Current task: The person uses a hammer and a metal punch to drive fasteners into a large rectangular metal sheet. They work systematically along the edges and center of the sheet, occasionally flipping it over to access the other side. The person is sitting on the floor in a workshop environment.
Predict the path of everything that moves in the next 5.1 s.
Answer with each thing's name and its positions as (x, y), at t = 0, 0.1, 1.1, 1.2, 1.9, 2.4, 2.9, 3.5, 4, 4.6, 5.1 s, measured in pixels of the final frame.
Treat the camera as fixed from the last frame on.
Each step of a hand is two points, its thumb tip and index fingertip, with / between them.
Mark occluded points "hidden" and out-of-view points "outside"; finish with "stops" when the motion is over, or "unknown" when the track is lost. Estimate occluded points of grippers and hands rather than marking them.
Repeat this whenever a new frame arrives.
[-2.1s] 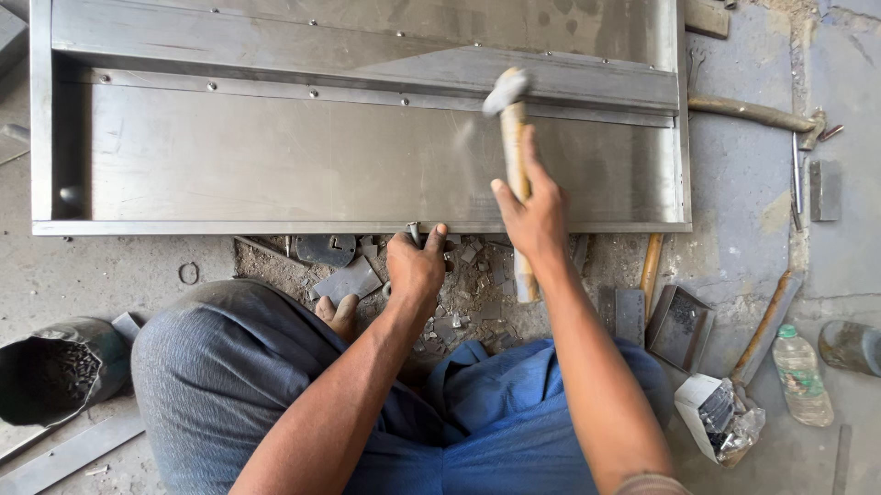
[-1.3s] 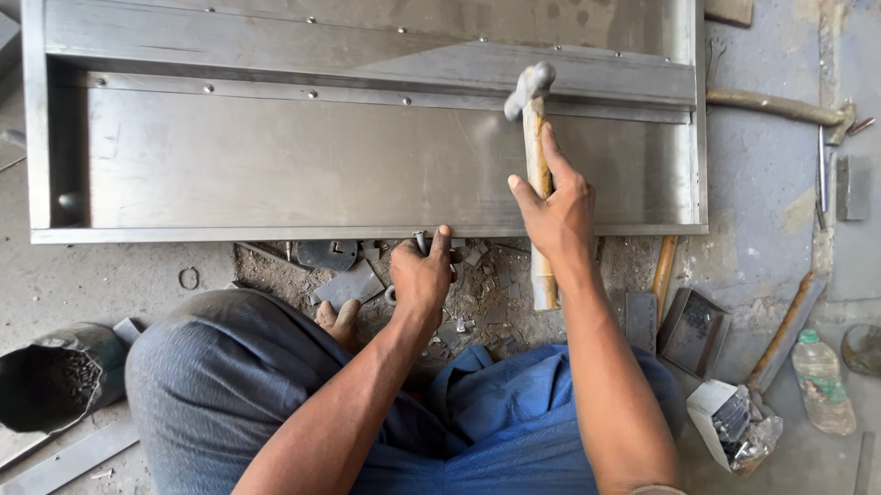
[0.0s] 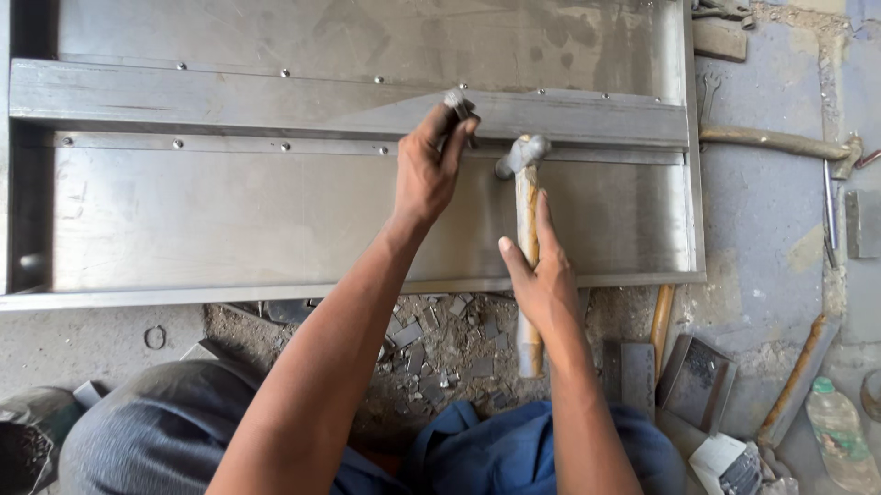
ball-peen hammer with pale wooden handle: (527, 237) (525, 237) (614, 200) (826, 227) (557, 200) (502, 232) (501, 237) (527, 240) (510, 241) (554, 235) (510, 276)
metal punch: (463, 117) (463, 121) (483, 136) (484, 138) (484, 144) (427, 119) (427, 120) (425, 130) stops
left hand: (470, 125)/(465, 117) (475, 131)/(470, 121) (484, 149)/(483, 128) (483, 150)/(483, 128) (480, 157)/(485, 137) (437, 128)/(428, 113) (435, 132)/(427, 119) (436, 137)/(430, 124) (433, 136)/(430, 125) (436, 134)/(431, 121) (433, 132)/(428, 133)
right hand: (503, 242)/(548, 191) (503, 243)/(548, 201) (585, 245)/(643, 158) (661, 269)/(780, 177) (553, 206)/(617, 136) (483, 245)/(519, 194) (480, 253)/(518, 202) (511, 253)/(553, 194) (499, 252)/(527, 198) (539, 264)/(572, 211) (499, 281)/(527, 229)

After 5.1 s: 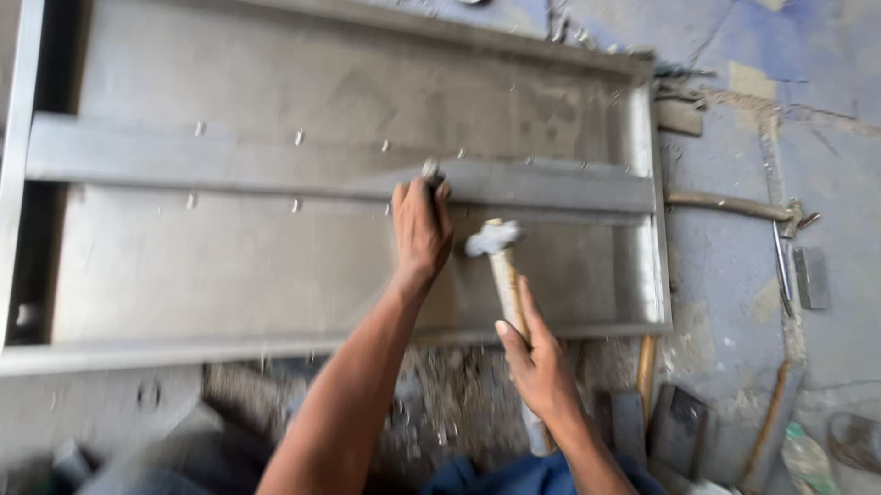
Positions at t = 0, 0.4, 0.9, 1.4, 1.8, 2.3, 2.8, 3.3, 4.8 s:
large rectangular metal panel: (344, 170) (344, 170) (470, 194) (448, 165) (381, 171) (408, 159) (438, 156) (353, 154) (318, 165)
ball-peen hammer with pale wooden handle: (513, 316) (512, 424) (533, 459) (533, 459) (533, 459) (533, 459) (533, 459) (533, 459) (523, 459)
metal punch: (432, 182) (402, 177) (386, 311) (329, 318) (278, 324) (313, 310) (334, 301) (363, 305) (366, 314)
left hand: (441, 185)/(437, 186) (428, 153)/(419, 191) (396, 298)/(406, 309) (377, 290)/(382, 304) (294, 304)/(318, 306) (325, 296)/(357, 283) (347, 291)/(359, 289) (375, 287)/(388, 296) (404, 305)/(388, 323)
right hand: (502, 321)/(526, 272) (506, 445)/(505, 397) (660, 292)/(649, 294) (645, 292)/(645, 286) (587, 297)/(585, 316) (654, 336)/(651, 348) (676, 405)/(675, 397) (685, 382)/(690, 378) (492, 436)/(484, 400)

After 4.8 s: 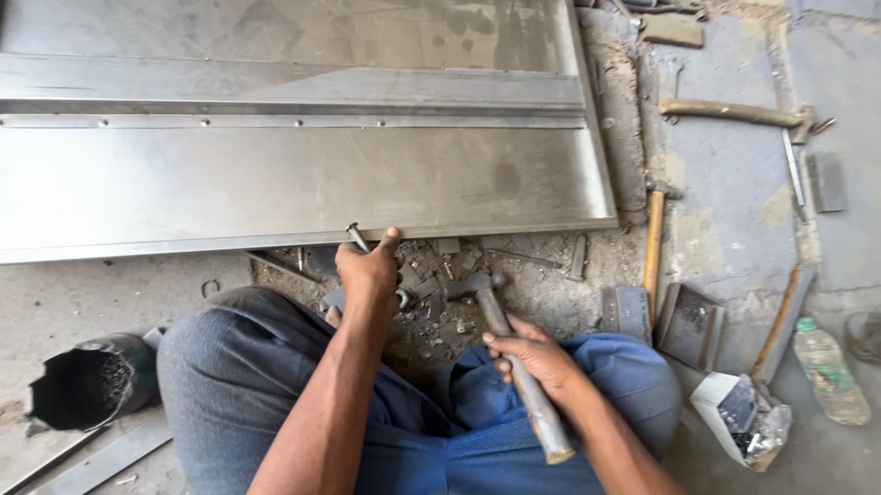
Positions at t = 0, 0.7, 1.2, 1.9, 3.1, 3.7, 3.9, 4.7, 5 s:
large rectangular metal panel: (289, 96) (285, 105) (303, 123) (326, 130) (323, 129) (309, 111) stops
ball-peen hammer with pale wooden handle: (515, 357) (504, 178) (496, 175) (504, 184) (491, 174) (497, 179) (494, 185) (511, 186) (563, 117)
metal punch: (359, 239) (367, 248) (371, 251) (366, 252) (371, 251) (397, 249) (358, 179) (456, 105) (462, 108)
left hand: (393, 229)/(382, 247) (398, 237)/(381, 255) (399, 236)/(385, 255) (398, 237)/(387, 253) (400, 237)/(387, 256) (411, 230)/(417, 253) (374, 169)/(397, 170) (461, 117)/(456, 100) (464, 119)/(461, 103)
right hand: (487, 342)/(483, 318) (480, 180)/(516, 127) (481, 182)/(508, 137) (486, 191)/(511, 144) (476, 182)/(503, 139) (480, 190)/(508, 146) (474, 189)/(503, 143) (504, 198)/(512, 172) (549, 158)/(571, 109)

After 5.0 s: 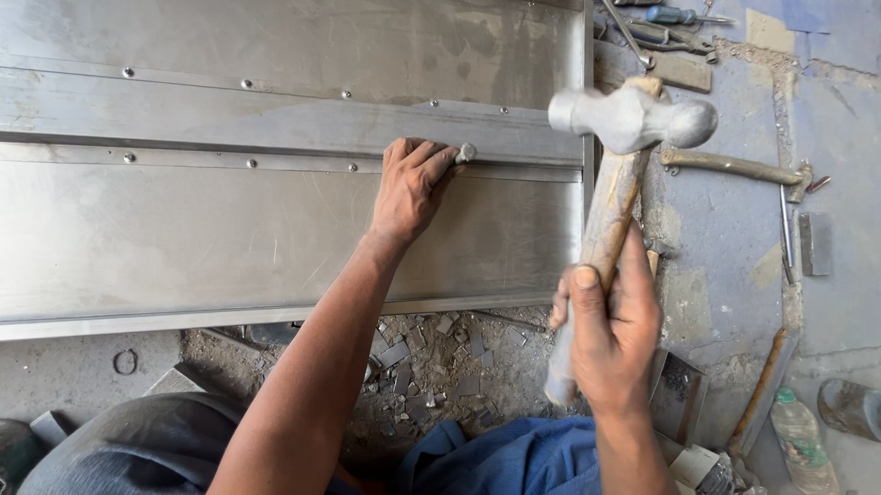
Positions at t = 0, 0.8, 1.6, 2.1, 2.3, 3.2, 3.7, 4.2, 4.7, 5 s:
ball-peen hammer with pale wooden handle: (606, 227) (536, 234) (498, 241) (698, 220) (491, 242) (754, 334) (770, 350) (771, 322) (513, 383) (510, 445)
metal punch: (461, 155) (458, 162) (408, 136) (407, 136) (403, 131) (413, 130) (408, 130) (410, 134) (396, 129) (420, 167)
left hand: (462, 169)/(461, 150) (456, 171)/(460, 152) (413, 139)/(409, 123) (412, 136)/(409, 124) (412, 133)/(409, 125) (417, 137)/(415, 124) (415, 135)/(413, 121) (415, 135)/(415, 126) (414, 131)/(409, 127) (438, 167)/(418, 196)
right hand: (578, 271)/(611, 208) (523, 248)/(543, 191) (485, 251)/(515, 211) (573, 250)/(631, 205) (488, 252)/(507, 206) (581, 270)/(622, 231) (613, 267)/(636, 223) (642, 267)/(662, 222) (507, 402)/(518, 353) (489, 436)/(498, 385)

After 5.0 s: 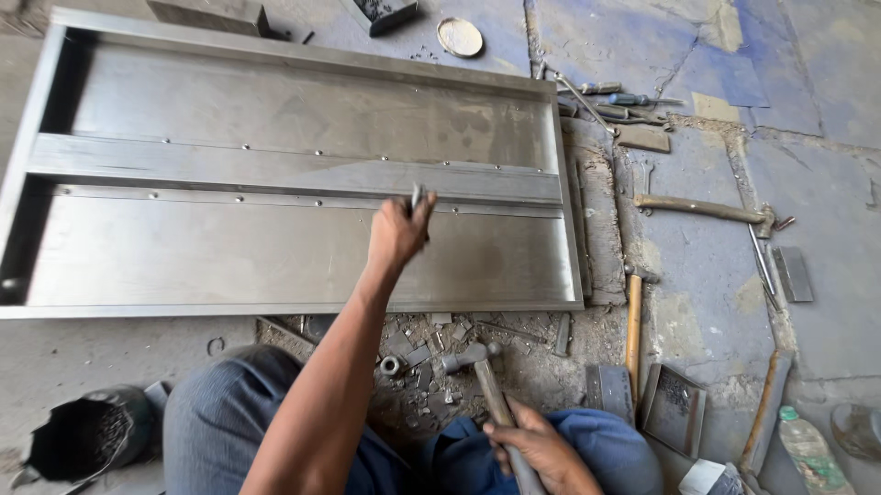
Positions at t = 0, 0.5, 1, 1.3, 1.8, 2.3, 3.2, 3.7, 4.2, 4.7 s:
large rectangular metal panel: (303, 176) (361, 185) (359, 197) (268, 172) (339, 188) (339, 191) (246, 169) (280, 182) (256, 199) (257, 202)
ball-peen hammer with pale wooden handle: (498, 410) (522, 442) (522, 442) (522, 442) (522, 442) (522, 442) (522, 442) (522, 442) (501, 443) (499, 330)
metal punch: (416, 199) (415, 236) (414, 272) (414, 293) (361, 350) (358, 354) (351, 288) (354, 259) (370, 322) (369, 327)
left hand: (428, 197)/(416, 222) (445, 312)/(444, 308) (423, 311)/(419, 309) (411, 302)/(416, 302) (359, 308)/(367, 312) (351, 320)/(357, 317) (369, 272)/(378, 302) (365, 253)/(397, 269) (391, 307)/(388, 325) (389, 312)/(387, 328)
right hand: (487, 422)/(494, 383) (579, 283)/(589, 289) (584, 297)/(590, 290) (507, 314)/(516, 308) (644, 334)/(644, 329) (650, 390)/(652, 383) (511, 278)/(509, 268) (452, 242)/(454, 237) (481, 412)/(488, 385) (488, 327)/(519, 279)

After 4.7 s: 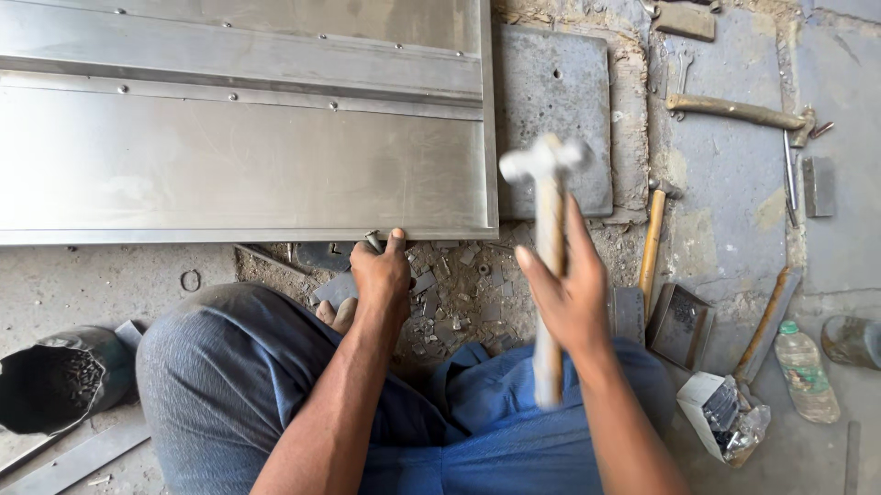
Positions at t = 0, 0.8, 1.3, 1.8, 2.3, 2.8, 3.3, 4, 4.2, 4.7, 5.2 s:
large rectangular metal panel: (234, 85) (229, 94) (219, 97) (219, 98) (253, 69) stops
ball-peen hammer with pale wooden handle: (549, 254) (481, 167) (474, 204) (476, 202) (491, 183) (495, 173) (497, 114) (528, 204) (578, 141) (586, 124) (545, 111)
metal punch: (376, 243) (380, 246) (378, 246) (380, 249) (392, 249) (445, 27) (452, 38) (487, 84) (490, 96) (489, 104) (486, 108)
left hand: (398, 226)/(396, 245) (400, 231)/(398, 249) (398, 230)/(398, 245) (398, 231)/(396, 245) (407, 226)/(419, 247) (458, 30)/(450, 20) (462, 45)/(457, 46) (484, 103)/(472, 100) (484, 112)/(480, 101) (484, 120)/(487, 103) (479, 123)/(485, 107)
right hand: (521, 249)/(565, 192) (480, 172)/(516, 120) (470, 200)/(503, 148) (469, 197)/(504, 146) (477, 189)/(507, 138) (472, 199)/(504, 148) (488, 175)/(528, 126) (533, 244)/(550, 206) (573, 199)/(600, 152) (596, 181)/(620, 135) (555, 167)/(580, 113)

